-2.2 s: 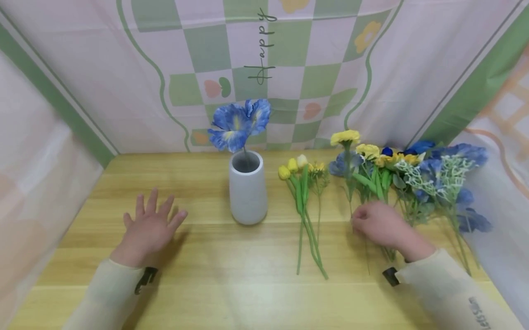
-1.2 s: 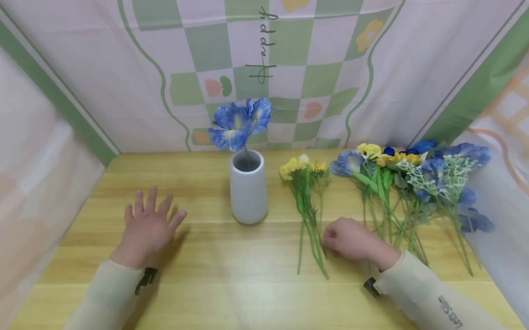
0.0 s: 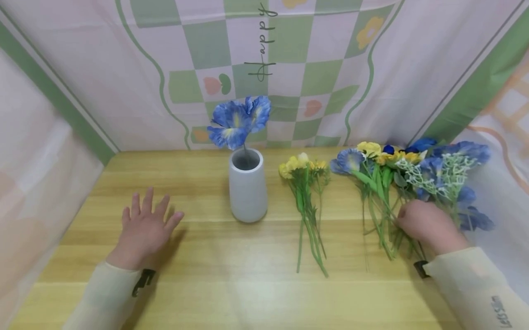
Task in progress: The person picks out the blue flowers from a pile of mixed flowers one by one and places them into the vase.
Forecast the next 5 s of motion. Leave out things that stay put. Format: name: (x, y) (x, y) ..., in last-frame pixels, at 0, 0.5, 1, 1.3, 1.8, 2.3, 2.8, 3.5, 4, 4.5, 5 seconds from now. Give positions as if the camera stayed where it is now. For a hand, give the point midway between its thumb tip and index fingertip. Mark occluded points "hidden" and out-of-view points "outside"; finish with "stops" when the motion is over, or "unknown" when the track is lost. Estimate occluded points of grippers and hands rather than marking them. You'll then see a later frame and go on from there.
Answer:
white tulip: (378, 190) (383, 183) (382, 174) (358, 177) (322, 195) (319, 200) stops
right hand: (408, 223) (414, 218) (402, 207) (373, 216) (342, 231) (336, 230) (335, 229) (361, 216) (374, 229) (376, 227) (379, 218)

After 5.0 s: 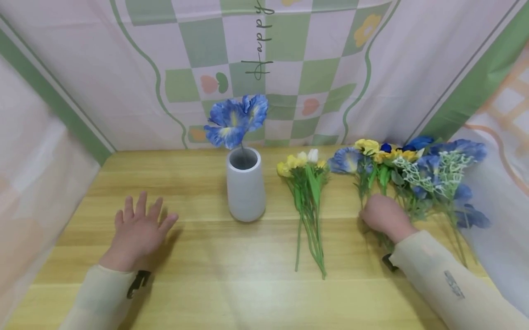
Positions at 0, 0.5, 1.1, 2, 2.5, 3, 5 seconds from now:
blue iris: (350, 170) (351, 171) (352, 170) (374, 150) (375, 146) (341, 162) (341, 162)
yellow carnation: (368, 155) (368, 155) (368, 155) (392, 150) (390, 143) hidden (310, 164)
right hand: (377, 217) (373, 215) (375, 207) (386, 191) (398, 190) unknown

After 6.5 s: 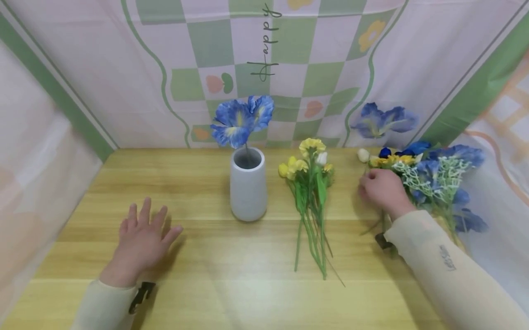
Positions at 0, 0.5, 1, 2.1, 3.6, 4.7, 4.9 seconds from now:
blue iris: (379, 134) (394, 110) (325, 120) (178, 130) (185, 127) (219, 136) (221, 135)
left hand: (184, 217) (210, 206) (254, 206) (244, 189) (233, 141) (249, 145) (250, 142)
right hand: (371, 180) (366, 164) (318, 188) (270, 211) (263, 166) stops

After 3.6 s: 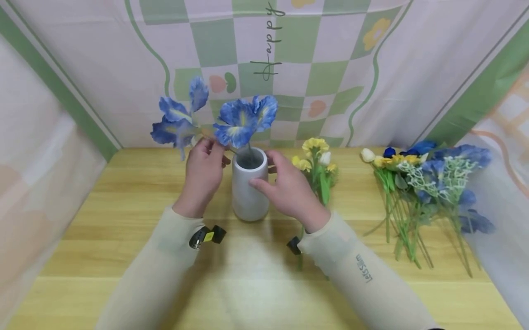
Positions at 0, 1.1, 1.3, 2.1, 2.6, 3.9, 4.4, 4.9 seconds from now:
blue iris: (188, 126) (222, 136) (224, 135) (227, 148) stops
cream tulip: hidden hidden hidden hidden (387, 191) (358, 182) (324, 194) (316, 195)
cream tulip: (387, 186) (387, 186) (387, 186) (387, 186) (387, 186) (387, 186) (387, 186) (368, 192)
left hand: (236, 141) (252, 145) (253, 142) (225, 175) (183, 201) (177, 209) (176, 212) unknown
right hand: (266, 166) (267, 165) (267, 166) (329, 175) (397, 205) (365, 204) (334, 220) (394, 217)

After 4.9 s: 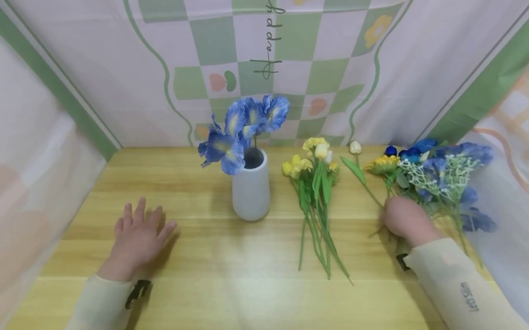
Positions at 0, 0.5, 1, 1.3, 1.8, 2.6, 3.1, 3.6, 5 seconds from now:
cream tulip: (369, 191) (369, 182) (339, 178) (321, 189) (307, 197) stops
yellow sunflower: (386, 171) (386, 171) (386, 171) (386, 171) (386, 171) (381, 164) (373, 145) (339, 156) (326, 156)
right hand: (395, 216) (388, 206) (354, 218) (347, 231) (383, 212) (408, 203) (384, 187) (351, 195) (359, 192)

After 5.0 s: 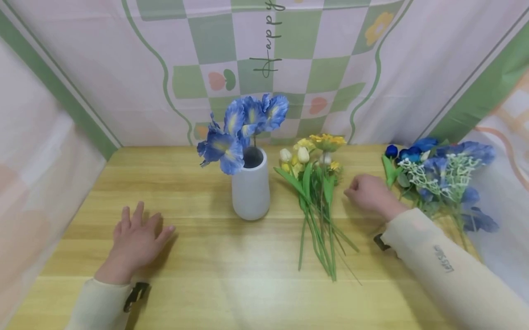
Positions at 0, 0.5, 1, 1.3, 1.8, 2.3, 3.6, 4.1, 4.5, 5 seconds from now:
dark blue tulip: (390, 177) (391, 175) (388, 179) (374, 174) (382, 136) (357, 122) (136, 166) (130, 145) (117, 126) (180, 116)
right hand: (359, 192) (399, 204) (400, 205) (392, 195) (388, 171) (352, 177) (279, 174) (264, 167) (261, 172) (261, 173)

